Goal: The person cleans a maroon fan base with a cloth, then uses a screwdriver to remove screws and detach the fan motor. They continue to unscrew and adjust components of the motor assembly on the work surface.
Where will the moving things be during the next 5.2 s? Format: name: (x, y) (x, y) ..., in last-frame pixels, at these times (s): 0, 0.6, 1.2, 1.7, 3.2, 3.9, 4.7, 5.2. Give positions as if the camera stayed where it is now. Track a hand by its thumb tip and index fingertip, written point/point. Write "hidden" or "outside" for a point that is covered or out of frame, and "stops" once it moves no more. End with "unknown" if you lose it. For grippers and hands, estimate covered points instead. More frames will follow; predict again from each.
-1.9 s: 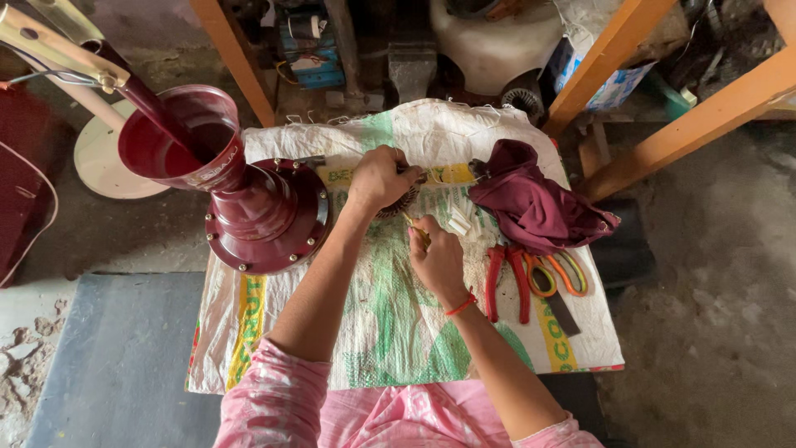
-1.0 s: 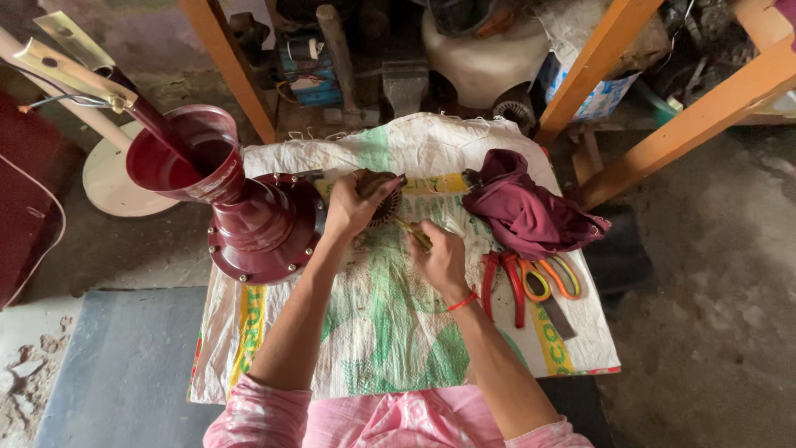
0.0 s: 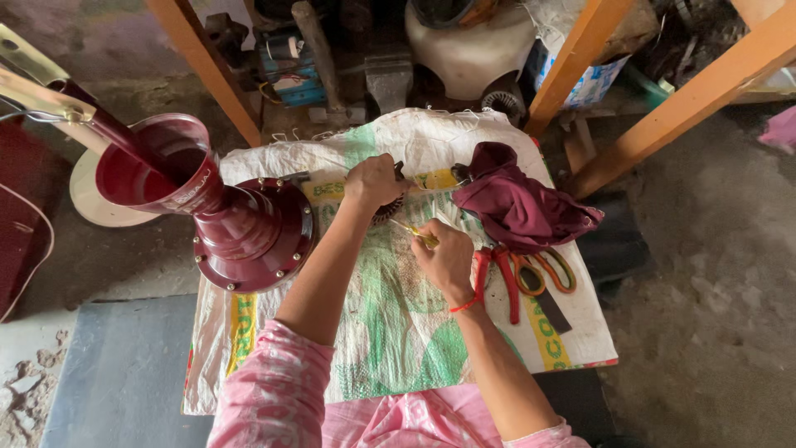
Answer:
right hand: (415, 235)/(423, 233) (402, 235)/(408, 234) (407, 236)/(411, 244) (406, 240)/(404, 232) (405, 234)/(413, 237) (409, 235)/(415, 237) (407, 233)/(413, 237) (419, 243)/(425, 247)

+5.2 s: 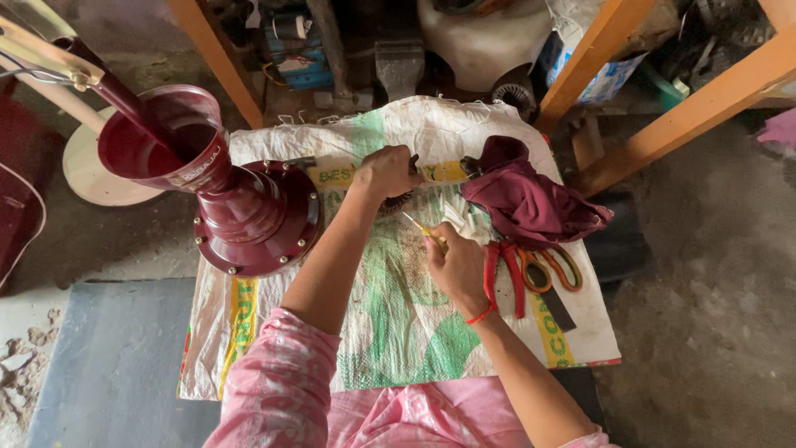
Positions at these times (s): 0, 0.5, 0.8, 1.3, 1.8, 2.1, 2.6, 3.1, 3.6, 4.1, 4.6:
yellow-handled screwdriver: (428, 233) (426, 224) (424, 228) (414, 226) (420, 228) (416, 223) (422, 224) (422, 234) (411, 226) (415, 224) (422, 233)
left hand: (421, 183)/(401, 168) (422, 182)/(401, 172) (422, 181)/(400, 171) (423, 185)/(401, 174) (422, 182)/(400, 165) (422, 183)/(400, 167) (420, 182)/(400, 170) (423, 185)/(405, 171) (421, 184)/(402, 167) (395, 185)/(387, 180) (399, 199)/(395, 179)
right hand: (425, 236)/(431, 240) (424, 228)/(432, 229) (421, 230)/(428, 231) (409, 222)/(417, 225) (412, 225)/(421, 230) (411, 223)/(419, 229) (418, 227)/(422, 235) (415, 233)/(424, 240) (411, 228)/(420, 234) (411, 226)/(416, 228) (420, 232)/(426, 230)

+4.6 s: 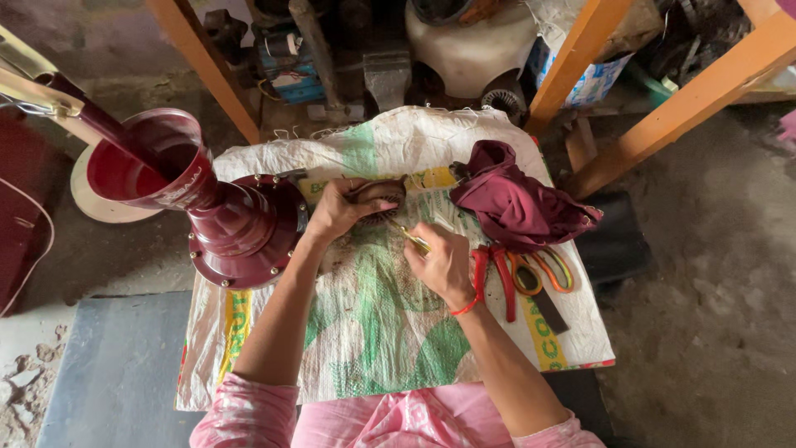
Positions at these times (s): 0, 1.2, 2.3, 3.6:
left hand: (389, 206)/(386, 187) (419, 190)/(382, 182) (418, 197)/(378, 195) (419, 198)/(382, 186)

